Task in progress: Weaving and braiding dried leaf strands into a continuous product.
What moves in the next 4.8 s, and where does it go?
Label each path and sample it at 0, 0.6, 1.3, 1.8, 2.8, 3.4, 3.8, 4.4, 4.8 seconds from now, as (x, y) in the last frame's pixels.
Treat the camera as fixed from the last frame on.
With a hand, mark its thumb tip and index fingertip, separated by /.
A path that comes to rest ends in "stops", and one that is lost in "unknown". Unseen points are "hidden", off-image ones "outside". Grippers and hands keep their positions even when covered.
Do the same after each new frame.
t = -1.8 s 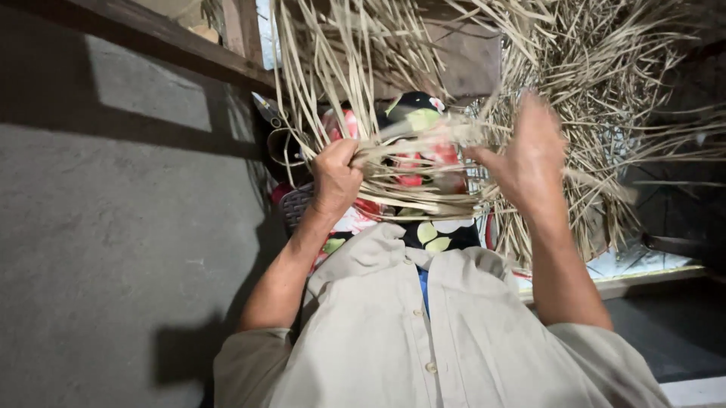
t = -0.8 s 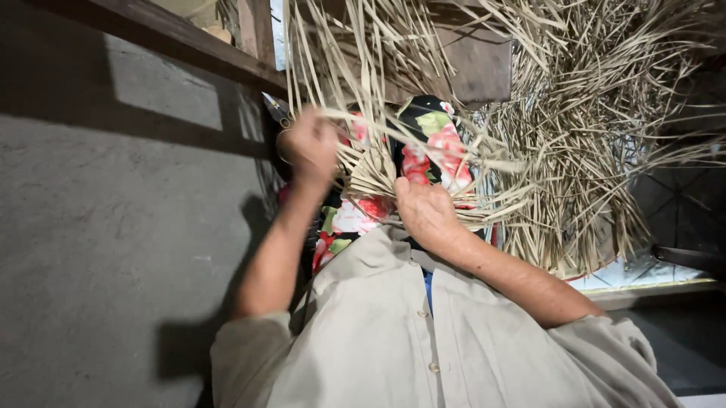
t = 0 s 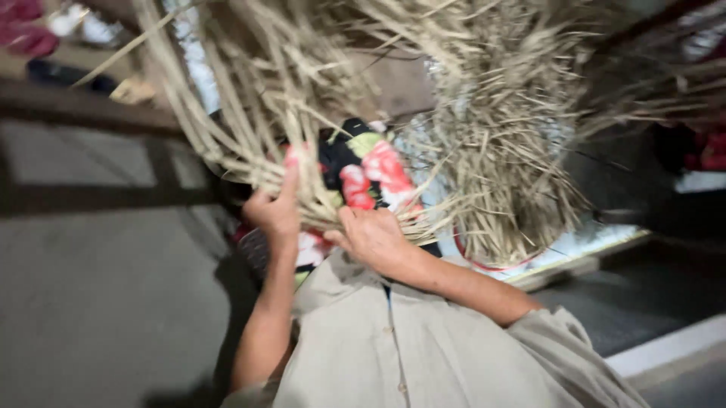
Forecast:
partly woven bundle of dried leaf strands: (315, 204) (321, 196) (311, 210) (308, 208) (301, 213) stops
single long dried leaf strand: hidden hidden hidden (375, 203) (298, 246) (295, 187) (407, 167) (338, 188) (346, 189)
left hand: (293, 173)/(286, 184) (300, 172)/(281, 162) (290, 176)/(282, 176) (336, 240)/(318, 214) (335, 243)/(366, 215) (231, 102)/(224, 99) (357, 130)/(358, 125) (212, 77)/(215, 84) (284, 131)/(253, 103)
right hand: (334, 230)/(349, 224) (422, 180)/(424, 173) (454, 153)/(463, 140) (358, 214)/(348, 215) (341, 256)/(341, 254) (420, 315)/(417, 309) (439, 262)/(441, 264) (482, 268)/(474, 263) (410, 207)/(405, 205)

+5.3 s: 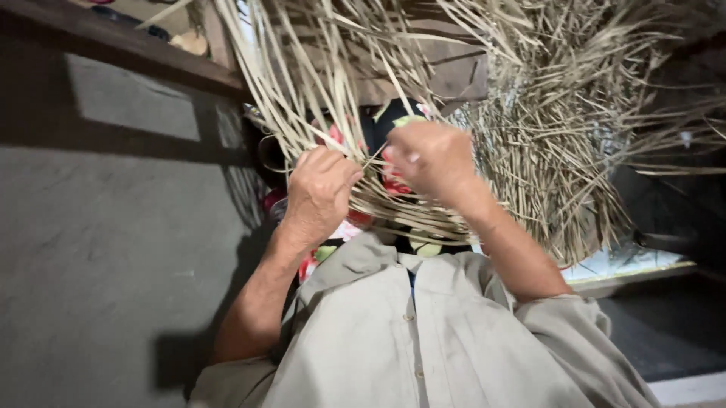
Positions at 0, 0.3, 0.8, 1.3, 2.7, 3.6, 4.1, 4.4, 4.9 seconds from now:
partly woven bundle of dried leaf strands: (365, 179) (342, 178) (344, 177) (342, 184) (339, 180) (343, 182) (347, 183) (346, 181) (346, 177)
single long dried leaf strand: (374, 156) (363, 130) hidden hidden hidden hidden hidden hidden hidden
left hand: (365, 171)/(359, 174) (311, 175)/(314, 178) (333, 177)/(330, 173) (325, 176)/(324, 180) (326, 168)/(326, 171) (330, 171)/(332, 178) (335, 170)/(337, 176) (341, 175)/(339, 175) (334, 172)/(335, 176)
right hand: (398, 146)/(399, 143) (477, 65)/(473, 58) (356, 195)/(358, 186) (320, 169)/(322, 162) (338, 182)/(331, 169) (341, 185)/(348, 185) (346, 182)/(347, 181) (343, 168)/(341, 169) (344, 170)/(346, 159)

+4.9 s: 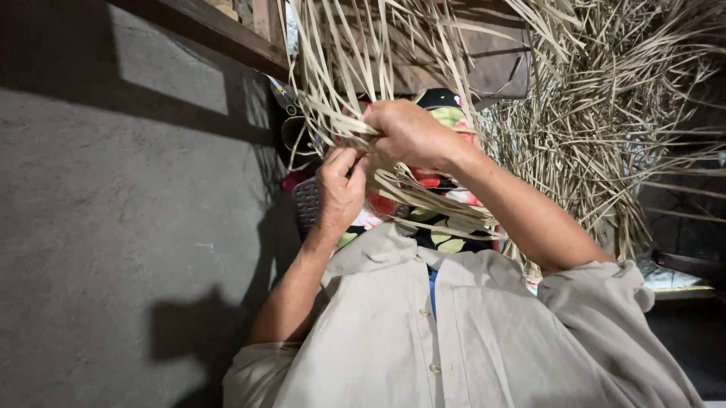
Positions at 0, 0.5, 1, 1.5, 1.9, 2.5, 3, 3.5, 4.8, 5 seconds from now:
left hand: (364, 157)/(365, 162) (356, 155)/(357, 161) (370, 154)/(365, 165) (369, 152)/(364, 158) (376, 158)/(376, 154) (363, 158)/(364, 163) (379, 150)/(376, 153) stops
right hand: (375, 156)/(378, 145) (371, 178)/(368, 165) (387, 178)/(400, 182) (388, 165)/(384, 166) (375, 153)/(375, 144) (378, 177)/(383, 164) (389, 168)/(404, 165) (394, 166)/(390, 165) (402, 178)/(398, 171) (403, 165)/(403, 171)

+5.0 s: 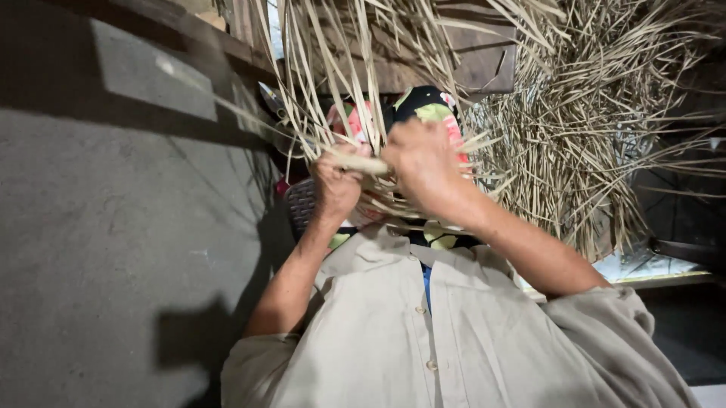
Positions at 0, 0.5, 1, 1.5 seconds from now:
left hand: (364, 154)/(365, 155) (353, 153)/(354, 151) (376, 162)/(369, 167) (348, 141)/(342, 156)
right hand: (390, 164)/(391, 170) (375, 219)/(362, 200) (384, 204)/(386, 203) (412, 200)/(411, 203)

